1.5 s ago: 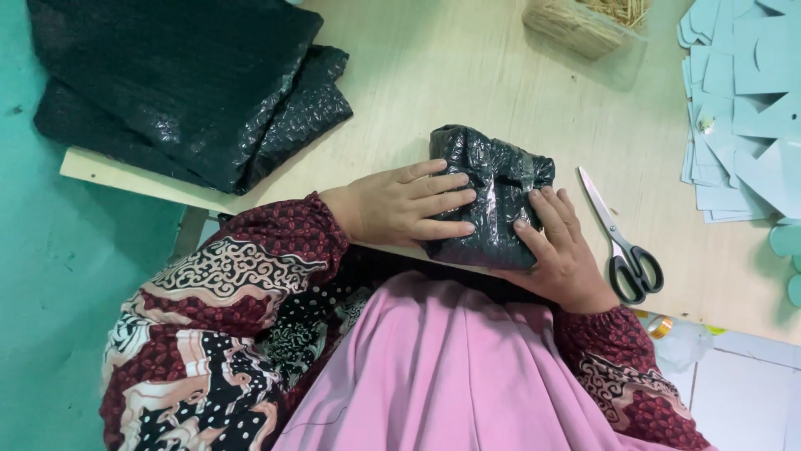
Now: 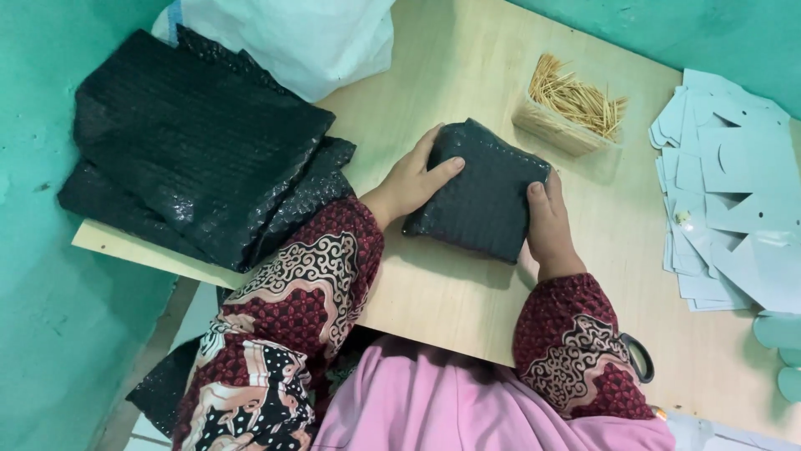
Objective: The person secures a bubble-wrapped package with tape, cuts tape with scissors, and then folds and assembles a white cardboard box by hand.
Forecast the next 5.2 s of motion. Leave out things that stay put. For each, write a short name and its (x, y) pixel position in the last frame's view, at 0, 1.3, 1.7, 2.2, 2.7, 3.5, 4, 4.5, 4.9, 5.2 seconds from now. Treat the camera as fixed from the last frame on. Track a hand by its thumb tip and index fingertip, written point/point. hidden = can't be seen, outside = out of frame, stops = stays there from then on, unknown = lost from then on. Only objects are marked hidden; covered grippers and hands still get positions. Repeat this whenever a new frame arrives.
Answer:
black bubble-wrapped package: (479, 190) (471, 188) (469, 194) (421, 95) (424, 88) (424, 101) stops
black-handled scissors: (633, 355) (633, 355) (633, 355) (633, 355) (633, 355) (633, 355) (622, 337) (656, 226) (659, 182) (657, 177)
left hand: (473, 156)/(449, 123) (459, 231)/(461, 126) (451, 166)/(438, 143) (407, 127)/(388, 87) (410, 130)/(400, 92) (498, 326)/(510, 284) (572, 355)/(575, 303) (611, 312)/(612, 276) (614, 268)/(621, 242) (606, 266)/(614, 243)
right hand: (533, 177)/(540, 153) (505, 140)/(521, 95) (475, 260)/(535, 194) (416, 156)/(466, 95) (436, 143)/(495, 100) (495, 314)/(501, 283) (610, 379)/(622, 349) (637, 253)/(651, 241) (642, 202)/(655, 193) (693, 242)/(701, 234)

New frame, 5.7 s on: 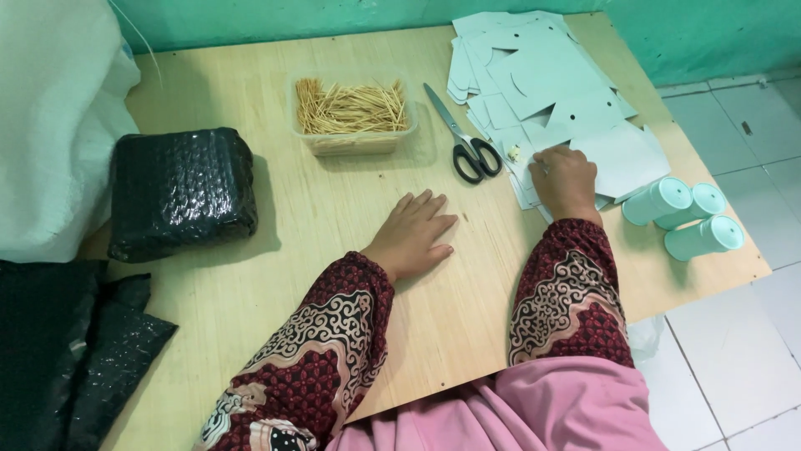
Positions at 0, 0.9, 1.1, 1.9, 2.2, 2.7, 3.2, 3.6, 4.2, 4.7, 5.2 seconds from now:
white die-cut cardboard box: (557, 106) (561, 103) (565, 102) (554, 100) (559, 99) (543, 99) (469, 110) (477, 122) (427, 302) (398, 317) (396, 324)
left hand: (454, 247)/(456, 219) (455, 246)/(457, 220) (455, 246)/(456, 221) (540, 161)/(519, 131) (528, 141)/(517, 126) (496, 142)/(511, 109) (435, 153)/(456, 124) (453, 170)/(481, 141) (364, 398)/(358, 362) outside/(340, 424) outside/(343, 446)
right hand: (534, 167)/(537, 158) (498, 146)/(517, 149) (503, 144)/(525, 141) (539, 126)/(529, 138) (547, 148)/(554, 131) (561, 138)/(571, 129) (537, 132)/(534, 127) (559, 142)/(553, 128) (504, 368)/(514, 337) (438, 404)/(439, 375) (484, 388)/(465, 381)

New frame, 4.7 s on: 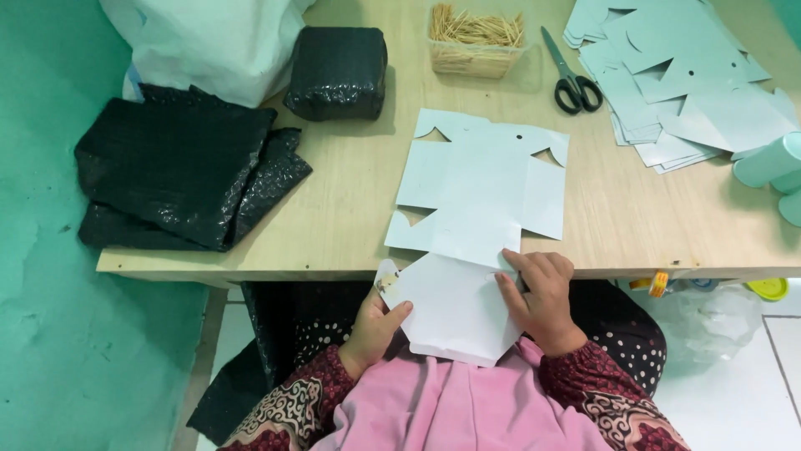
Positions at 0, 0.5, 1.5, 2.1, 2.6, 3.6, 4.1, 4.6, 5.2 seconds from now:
white die-cut cardboard box: (473, 219) (470, 230) (463, 257) (459, 250) (454, 236) (587, 246) (474, 193) (466, 203) (480, 199)
left hand: (411, 303)/(410, 277) (413, 325)/(409, 292) (410, 347)/(405, 317) (398, 341)/(372, 298) (346, 283)/(354, 261) (382, 251)/(470, 205) (425, 138)/(430, 128) (366, 191)/(355, 172) (446, 251)/(453, 231)
right hand: (498, 272)/(503, 252) (542, 274)/(526, 258) (522, 285)/(514, 276) (544, 306)/(562, 286) (516, 321)/(534, 278) outside (500, 243)/(494, 213) (469, 253)/(476, 222) (473, 249)/(478, 224)

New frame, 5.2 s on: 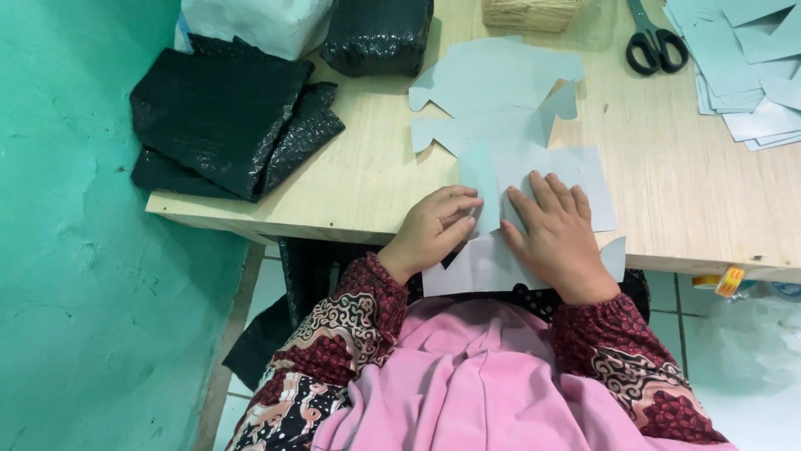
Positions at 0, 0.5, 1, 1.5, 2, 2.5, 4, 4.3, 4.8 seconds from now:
white die-cut cardboard box: (516, 165) (512, 163) (508, 161) (513, 171) (507, 176) (519, 177) (470, 178) (461, 163) (463, 160)
left hand: (472, 220)/(481, 199) (480, 231)/(484, 203) (466, 219)/(474, 199) (454, 290)/(453, 269) (507, 226)/(508, 182) (501, 228)/(504, 226) (521, 221)/(535, 229) (517, 211)/(532, 220) (519, 217)/(528, 225)
right hand: (502, 220)/(512, 195) (503, 195)/(511, 196) (506, 192)/(505, 194) (515, 202)/(514, 203) (533, 255)/(539, 221) (526, 293)/(518, 285) (559, 232)/(555, 235) (550, 214)/(547, 218) (544, 222)/(543, 227)

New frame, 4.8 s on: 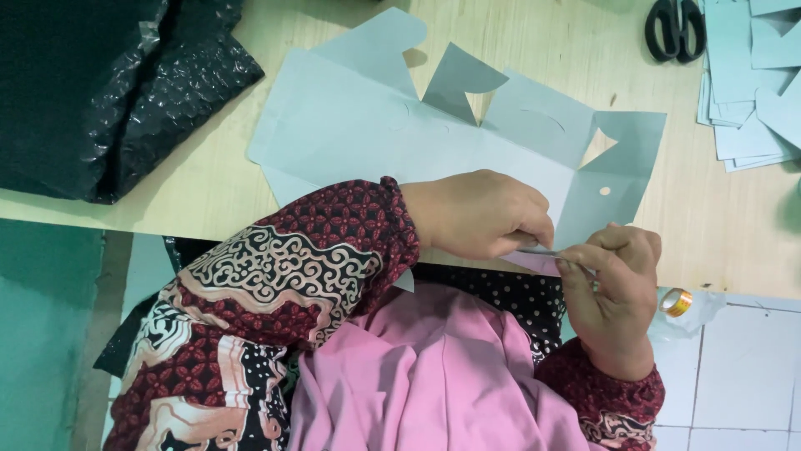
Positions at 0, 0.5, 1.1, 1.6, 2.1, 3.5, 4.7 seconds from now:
white die-cut cardboard box: (469, 150) (467, 158) (472, 183) (486, 187) (528, 197) (557, 197) (503, 172)
left hand: (537, 242)/(542, 251) (536, 249)/(542, 257) (424, 256)/(431, 252) (415, 258)/(425, 260) (491, 236)/(498, 245) (519, 261)/(534, 253) (459, 301)/(456, 281)
right hand: (563, 252)/(561, 257) (546, 256)/(546, 262) (552, 250)/(555, 248) (551, 244)/(546, 255) (541, 269)/(533, 275) (535, 274)/(534, 270) (528, 307)/(517, 288)

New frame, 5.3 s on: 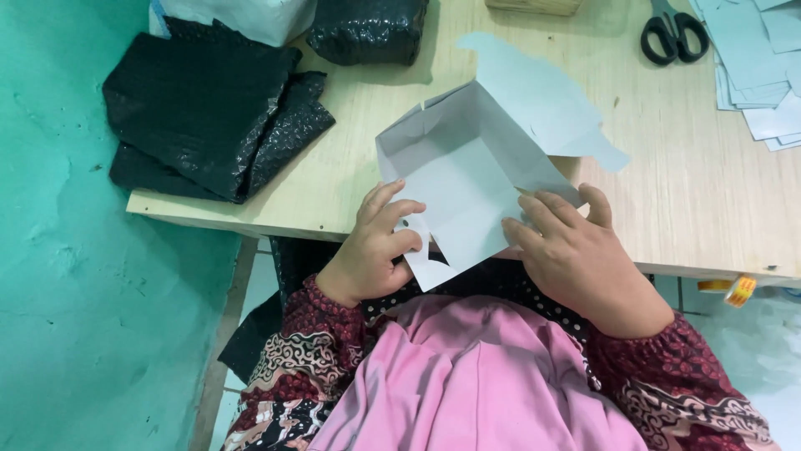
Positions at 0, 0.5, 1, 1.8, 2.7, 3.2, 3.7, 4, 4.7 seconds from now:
white die-cut cardboard box: (482, 163) (472, 147) (474, 133) (476, 121) (476, 120) (485, 124) (482, 123) (473, 126) (456, 134)
left hand: (422, 249)/(413, 251) (421, 244)/(418, 242) (440, 192)/(427, 197) (434, 189)/(428, 195) (435, 187)/(431, 193) (440, 200)/(434, 208) (443, 196)/(442, 204) (441, 203)/(439, 214) (436, 210)/(434, 210)
right hand: (530, 235)/(516, 229) (506, 186)/(512, 174) (492, 182)/(500, 170) (486, 184)/(490, 180) (481, 184)/(488, 178) (472, 192)/(483, 199) (477, 180)/(473, 177) (469, 177)/(467, 177) (465, 197)/(463, 196)

